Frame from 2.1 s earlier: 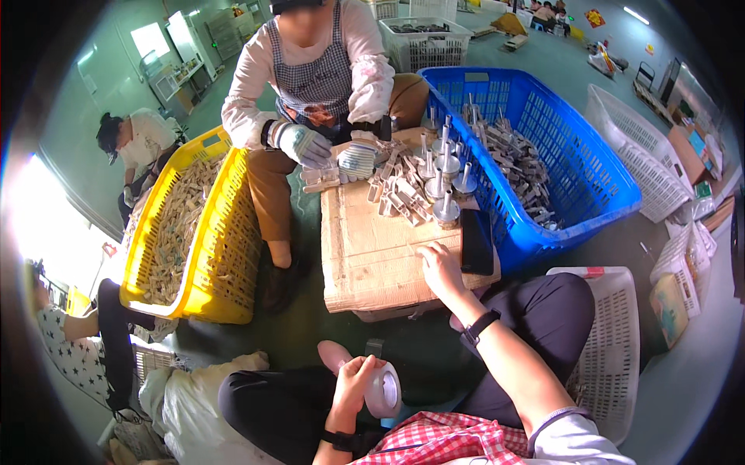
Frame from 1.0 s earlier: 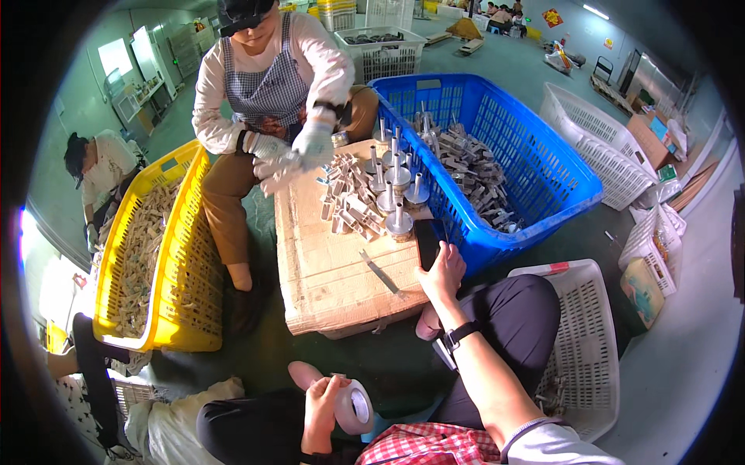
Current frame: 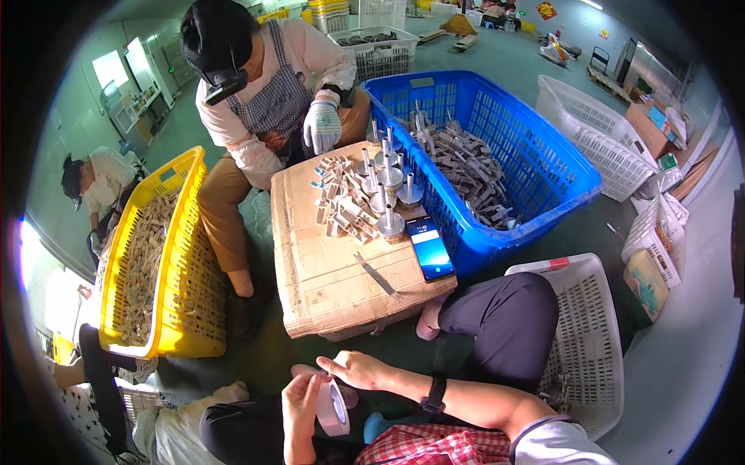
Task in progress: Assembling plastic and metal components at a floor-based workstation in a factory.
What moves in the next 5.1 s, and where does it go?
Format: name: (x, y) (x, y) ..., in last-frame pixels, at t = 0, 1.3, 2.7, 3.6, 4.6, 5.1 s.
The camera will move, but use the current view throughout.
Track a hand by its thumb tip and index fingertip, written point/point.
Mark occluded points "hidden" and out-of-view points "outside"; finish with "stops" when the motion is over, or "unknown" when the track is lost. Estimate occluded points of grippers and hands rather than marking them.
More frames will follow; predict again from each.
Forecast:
roll of white tape: (333, 407) (333, 393) (338, 409) (244, 309) (242, 270) (302, 328)
left hand: (318, 377)/(326, 377) (330, 382)/(312, 360) (313, 384)/(332, 379) (234, 259)/(249, 265) (278, 306)/(263, 278) (295, 364)/(292, 343)
right hand: (320, 363)/(339, 381) (316, 375)/(318, 372) (332, 342)/(331, 348) (361, 330)/(354, 343) (349, 331)/(343, 340) (309, 333)/(306, 325)

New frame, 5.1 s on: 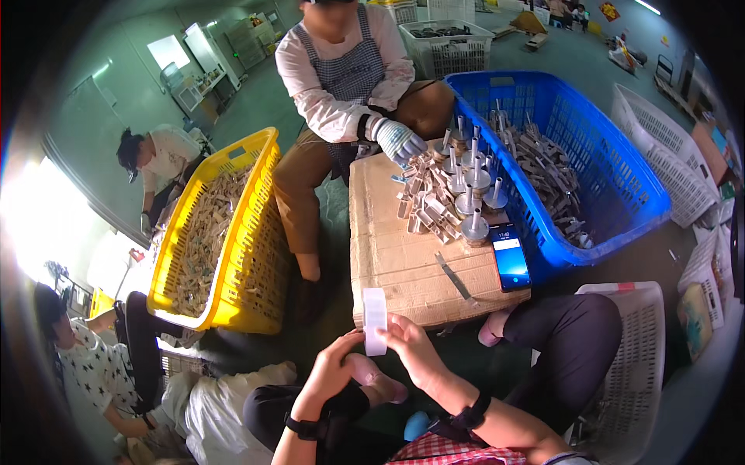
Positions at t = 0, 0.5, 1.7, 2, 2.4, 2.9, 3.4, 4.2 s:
roll of white tape: (375, 322) (390, 356) (394, 368) stops
left hand: (361, 357)/(361, 336) (390, 358)/(388, 354) (385, 337)/(393, 343) stops
right hand: (382, 328)/(380, 319) (409, 364)/(404, 362) (394, 382)/(399, 374) (396, 379)/(400, 373) (396, 377)/(398, 374) (398, 371)/(399, 373) stops

